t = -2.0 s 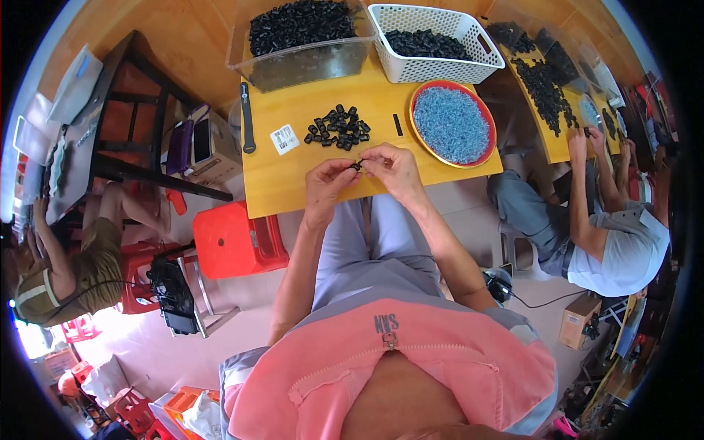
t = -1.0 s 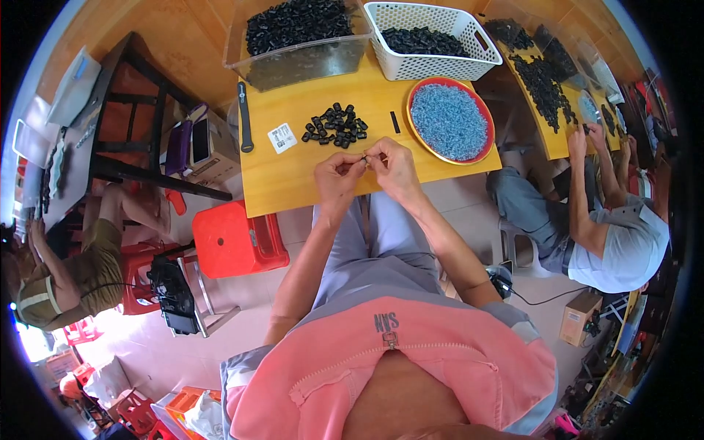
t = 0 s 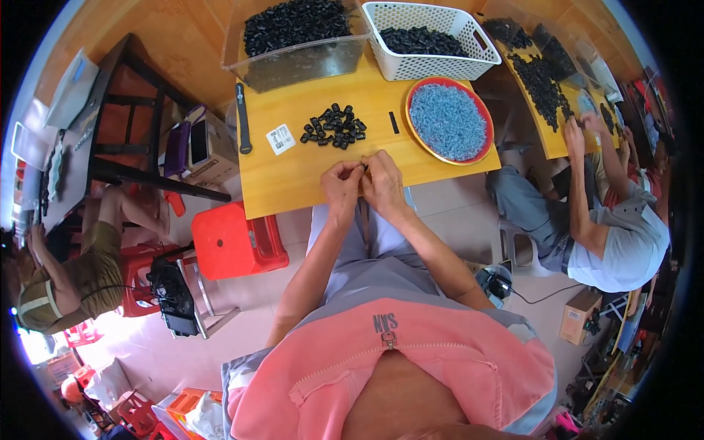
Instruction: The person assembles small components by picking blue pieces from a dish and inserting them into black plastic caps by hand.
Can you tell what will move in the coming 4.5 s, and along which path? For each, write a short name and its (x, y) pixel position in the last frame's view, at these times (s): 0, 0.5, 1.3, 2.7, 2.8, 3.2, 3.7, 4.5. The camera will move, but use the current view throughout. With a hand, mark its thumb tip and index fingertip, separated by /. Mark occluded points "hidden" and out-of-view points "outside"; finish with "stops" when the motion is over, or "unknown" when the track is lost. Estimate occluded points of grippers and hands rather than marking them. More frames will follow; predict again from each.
black plastic cap: (364, 166) (364, 166) (359, 162) (358, 161) (361, 163) (363, 162) (419, 56) hidden
left hand: (360, 167)/(359, 165) (359, 167)/(358, 164) (353, 164)/(354, 164) (356, 163)/(361, 163) (355, 162)/(361, 162) (355, 163)/(360, 165) (356, 159)/(359, 163) (354, 145)/(350, 136)
right hand: (368, 172)/(367, 160) (365, 171)/(366, 159) (360, 171)/(361, 154) (362, 171)/(364, 156) (363, 170)/(368, 156) (364, 170)/(367, 156) (411, 66)/(418, 50) (389, 154)/(388, 148)

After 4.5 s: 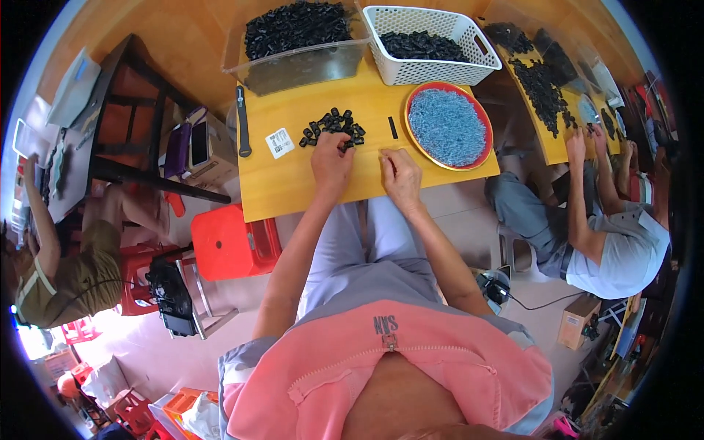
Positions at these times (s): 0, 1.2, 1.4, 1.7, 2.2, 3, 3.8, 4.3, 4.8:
black plastic cap: (348, 144) (355, 164) stops
left hand: (352, 150)/(349, 141) (353, 169)/(352, 164) stops
right hand: (388, 159)/(386, 153) (461, 143)/(461, 137) (456, 156)/(453, 147) (456, 161)/(450, 153) (455, 156)/(453, 152) (446, 158)/(448, 151) (460, 135)/(459, 130) (446, 139)/(447, 133) (448, 128)/(445, 127)

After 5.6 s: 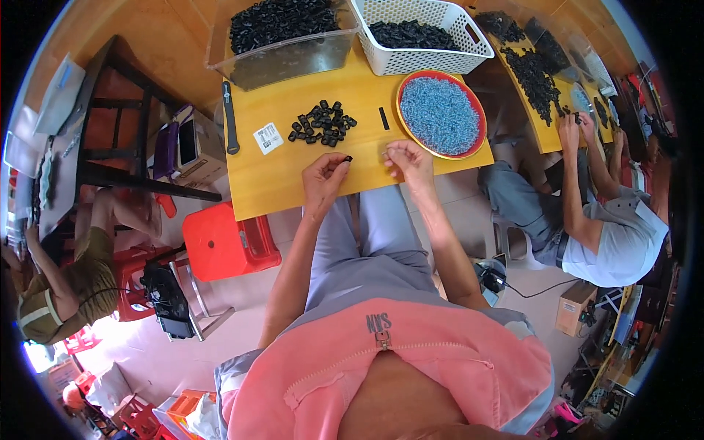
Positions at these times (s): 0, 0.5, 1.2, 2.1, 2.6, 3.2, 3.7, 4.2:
black plastic cap: (348, 158) (350, 160) (331, 157) (331, 163) (331, 165) (331, 162) (344, 168) (346, 167)
small black plastic insert: hidden hidden hidden hidden (332, 140) (352, 153) (348, 164) (351, 165)
small blue spring: (386, 148) (355, 158) hidden hidden hidden hidden hidden hidden
left hand: (346, 164)/(346, 158) (345, 166)/(346, 158) (329, 162)/(329, 156) (328, 169)/(328, 162) (328, 169)/(328, 163) (327, 166)/(328, 160) (339, 171)/(340, 166) (340, 170)/(343, 164)
right hand: (390, 150)/(387, 146) (357, 159)/(355, 157) (356, 147)/(354, 139) (343, 141)/(341, 134) (337, 142)/(332, 135) (354, 156)/(351, 150) (351, 165)/(349, 161) (356, 165)/(354, 160)

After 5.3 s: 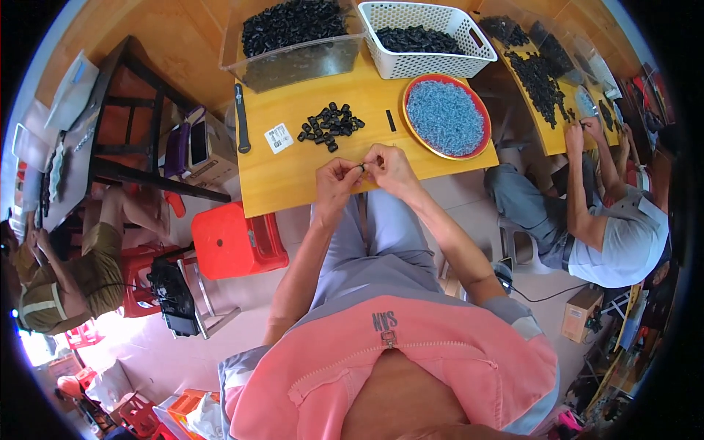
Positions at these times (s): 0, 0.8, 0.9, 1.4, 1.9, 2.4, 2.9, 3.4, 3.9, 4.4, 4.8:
black plastic cap: (332, 147) (332, 147) (332, 147) (332, 147) (332, 147) (332, 147) (334, 146) (355, 156) (367, 161) (357, 155) (353, 156)
small blue spring: hidden hidden hidden (395, 147) (395, 147) (393, 145) (392, 143) (369, 147) (368, 155) hidden hidden
left hand: (360, 168)/(360, 168) (359, 164)/(358, 164) (359, 164)/(359, 164) (353, 163)/(355, 164) (353, 161)/(354, 161) (352, 165)/(353, 162) (335, 151)/(331, 145) (351, 160)/(351, 156) (363, 163)/(362, 160) (351, 158)/(349, 154) (348, 158)/(348, 153)
right hand: (367, 165)/(369, 164) (367, 168)/(367, 156) (367, 170)/(366, 156) (361, 175)/(357, 160) (404, 53)/(405, 37) (396, 148)/(396, 144) (398, 146)/(397, 145) (375, 151)/(372, 148) (371, 156)/(370, 152) (396, 155)/(395, 148) (374, 141)/(374, 136)

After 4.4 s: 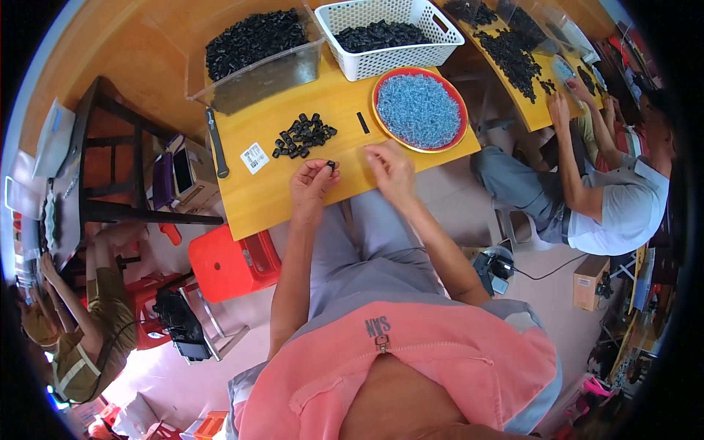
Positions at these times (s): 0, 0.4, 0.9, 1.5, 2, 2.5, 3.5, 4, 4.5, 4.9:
black plastic cap: (331, 165) (330, 166) (332, 166) (333, 166) (337, 168) (340, 170) (343, 166) (363, 91) hidden hidden
right hand: (372, 158)/(371, 151) (350, 147)/(349, 141) (335, 139)/(337, 135) (350, 152)/(343, 151) (345, 163)/(340, 157) (348, 164)/(345, 161) (347, 174)/(344, 161) (368, 97)/(367, 82) (410, 106)/(412, 96) (416, 116)/(419, 110)

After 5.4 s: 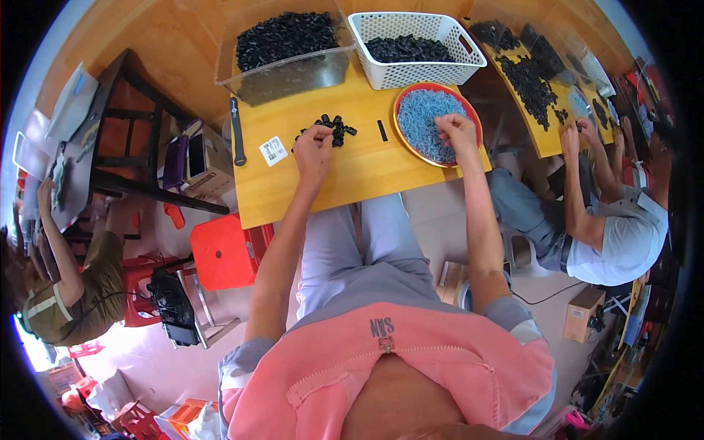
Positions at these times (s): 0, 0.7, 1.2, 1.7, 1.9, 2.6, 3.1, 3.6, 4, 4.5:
black plastic cap: (351, 131) (355, 144) (358, 154) (357, 166) (359, 170) (353, 168) (351, 168) (351, 166) (354, 168) (355, 171)
small black plastic insert: hidden hidden hidden hidden hidden hidden (351, 134) (358, 162) (358, 166) hidden
small blue spring: (436, 121) (376, 164) (379, 159) (363, 166) (363, 168) hidden hidden hidden hidden hidden
left hand: (328, 136)/(328, 132) (347, 133)/(354, 130) (357, 160)/(359, 149) (351, 167)/(351, 161) (355, 172)/(355, 166) (353, 172)/(351, 165) (349, 172)/(349, 166) (347, 169)/(347, 163) (351, 171)/(350, 165) (354, 173)/(352, 169)
right hand: (437, 120)/(439, 123) (379, 164)/(384, 165) (380, 162)/(384, 163) (364, 171)/(368, 169) (366, 172)/(369, 170) (354, 126)/(354, 123) (355, 136)/(355, 132) (362, 164)/(359, 158) (363, 166)/(362, 161) (364, 166)/(365, 165)

